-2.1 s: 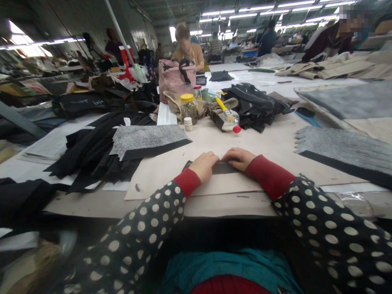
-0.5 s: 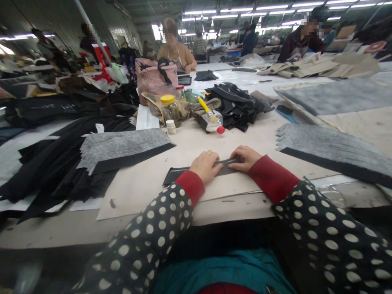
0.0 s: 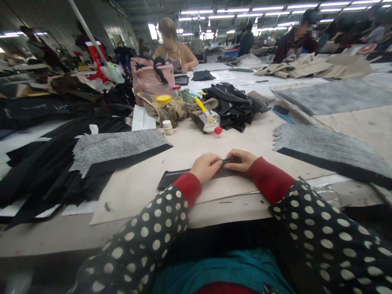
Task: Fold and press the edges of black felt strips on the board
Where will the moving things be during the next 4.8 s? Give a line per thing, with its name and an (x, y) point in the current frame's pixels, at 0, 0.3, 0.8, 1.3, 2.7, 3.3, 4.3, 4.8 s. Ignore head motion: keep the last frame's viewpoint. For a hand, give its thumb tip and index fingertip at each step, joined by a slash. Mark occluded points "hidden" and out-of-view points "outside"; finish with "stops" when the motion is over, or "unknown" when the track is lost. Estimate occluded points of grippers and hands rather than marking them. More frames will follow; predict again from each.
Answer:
black felt strip with folded edges: (219, 171) (220, 171) (217, 160) (218, 155) (224, 90) hidden hidden hidden
left hand: (222, 162)/(222, 164) (221, 161)/(221, 165) (197, 159)/(196, 162) (191, 153)/(189, 159) (192, 150)/(195, 149) (196, 153)/(197, 153) (288, 167)/(288, 165) (285, 164)/(282, 160)
right hand: (226, 165)/(227, 162) (228, 159)/(231, 163) (241, 146)/(242, 150) (246, 143)/(246, 148) (234, 98)/(233, 93) (311, 160)/(298, 154) (286, 158)/(287, 161) unknown

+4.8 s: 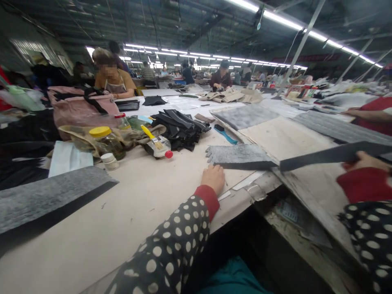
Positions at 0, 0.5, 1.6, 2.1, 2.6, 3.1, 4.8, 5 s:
black felt strip with gray border: hidden hidden (123, 144) (142, 212) (135, 228) (146, 228) stops
narrow black felt strip with gray edge: hidden hidden hidden (30, 229) (25, 231) (41, 234) hidden outside
left hand: (225, 174)/(224, 171) (209, 179)/(213, 172) (132, 178)/(136, 175) (99, 199)/(103, 194) (95, 198)/(105, 195) (94, 208)/(108, 194) unknown

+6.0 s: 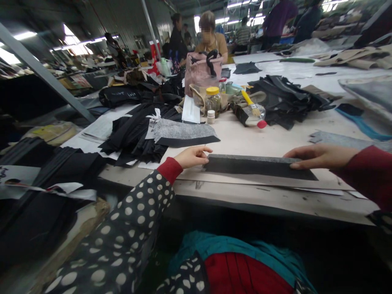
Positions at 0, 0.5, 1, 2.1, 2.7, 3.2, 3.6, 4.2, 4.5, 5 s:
narrow black felt strip with gray edge: (254, 166) (248, 165) (247, 166) (245, 165) (247, 165) (253, 165) (248, 166) stops
left hand: (210, 162)/(214, 153) (210, 164)/(213, 155) (210, 165)/(214, 155) (211, 164)/(214, 154) (210, 164)/(214, 166) (215, 165)/(215, 166) (249, 179)/(254, 174) (237, 179)/(239, 172) (219, 179)/(223, 173) (253, 181)/(257, 179)
right hand: (282, 148)/(289, 154) (280, 162)/(296, 167) (280, 163)/(295, 168) (279, 164)/(288, 167) (289, 167)/(283, 166) (299, 171)/(291, 161) (299, 178)/(289, 171) (256, 178)/(248, 172) (265, 180)/(258, 174) (286, 184)/(275, 178)

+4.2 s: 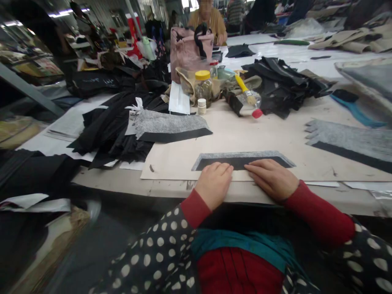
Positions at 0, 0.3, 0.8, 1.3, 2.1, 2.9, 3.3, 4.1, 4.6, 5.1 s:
left hand: (231, 178)/(233, 169) (212, 179)/(216, 171) (250, 183)/(254, 179) (280, 164)/(283, 164) (280, 167)/(288, 164) (280, 166)/(287, 164) (281, 166)/(285, 164) (283, 167)/(285, 162) (281, 166)/(283, 158) (277, 157)/(277, 160)
right hand: (251, 175)/(243, 168) (261, 177)/(253, 170) (283, 181)/(272, 173) (303, 162)/(293, 161) (291, 155)/(290, 157) (296, 165)/(287, 162) (293, 167)/(284, 165) (294, 173)/(284, 163) (295, 171)/(284, 164) (299, 173)/(289, 169)

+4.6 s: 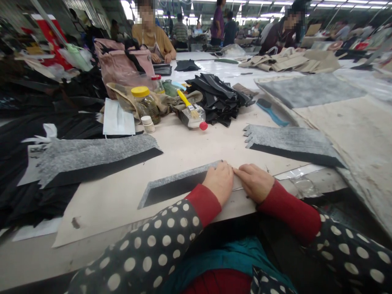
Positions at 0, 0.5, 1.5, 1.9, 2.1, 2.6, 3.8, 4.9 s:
black felt strip with gray border: (187, 179) (188, 182) (210, 176) (213, 176) (213, 176) (214, 176) (210, 175) (194, 178)
narrow black felt strip with gray edge: (187, 182) (187, 187) (210, 179) (213, 180) (213, 179) (214, 178) (210, 179) (193, 183)
left hand: (229, 177)/(230, 168) (224, 169)/(226, 171) (217, 165)/(216, 163) (216, 164)/(220, 163) (216, 164)/(220, 163) (215, 168)/(221, 168) (209, 164)/(215, 162) (184, 170)/(191, 166)
right hand: (241, 178)/(232, 173) (244, 180)/(237, 177) (228, 163)/(226, 163) (231, 162)/(223, 160) (230, 162)/(224, 162) (229, 168)/(224, 167) (218, 169)/(224, 167) (207, 170)/(204, 166)

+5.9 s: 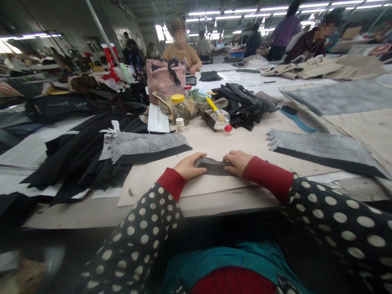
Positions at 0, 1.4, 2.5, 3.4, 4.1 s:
black felt strip with gray border: (219, 167) (228, 205) stops
narrow black felt strip with gray edge: (219, 170) (225, 205) stops
left hand: (205, 170)/(208, 155) (203, 159)/(208, 158) (196, 160)/(202, 162) (211, 165)/(215, 162) (212, 166)/(211, 157)
right hand: (225, 168)/(224, 163) (214, 160)/(209, 158) (216, 164)/(209, 163) (221, 162)/(217, 161) (223, 163)/(218, 164)

